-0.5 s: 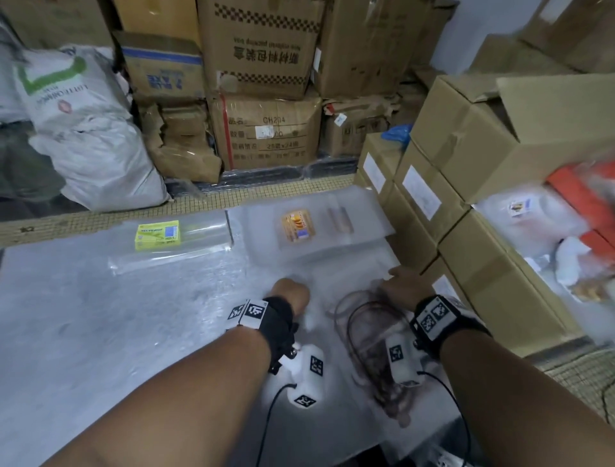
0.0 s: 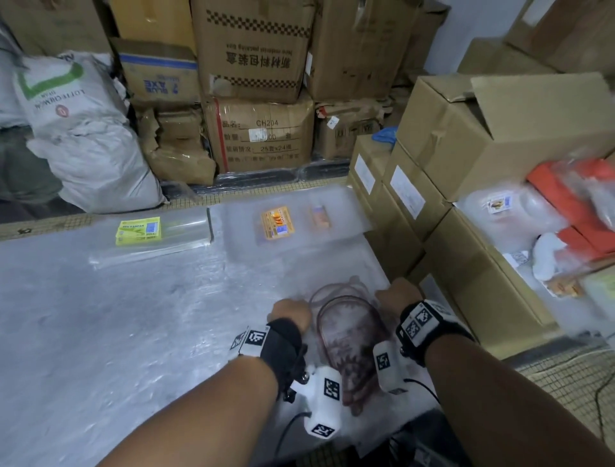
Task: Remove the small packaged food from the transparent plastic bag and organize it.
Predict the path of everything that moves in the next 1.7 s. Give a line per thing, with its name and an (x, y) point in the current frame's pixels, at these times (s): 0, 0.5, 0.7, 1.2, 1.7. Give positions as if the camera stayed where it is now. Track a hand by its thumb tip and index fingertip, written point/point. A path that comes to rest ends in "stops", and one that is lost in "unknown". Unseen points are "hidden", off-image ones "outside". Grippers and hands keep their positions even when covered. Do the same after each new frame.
frosted plastic bag with dark red print: (346, 339) (357, 336) (360, 335) (360, 332) (363, 338)
left hand: (295, 309)/(293, 313) (311, 309)/(308, 312) (312, 306)/(303, 294) (319, 273)/(318, 252) (328, 298)/(328, 264)
right hand: (377, 294)/(390, 300) (388, 296)/(401, 292) (400, 308)/(412, 314) (433, 349)/(447, 355) unknown

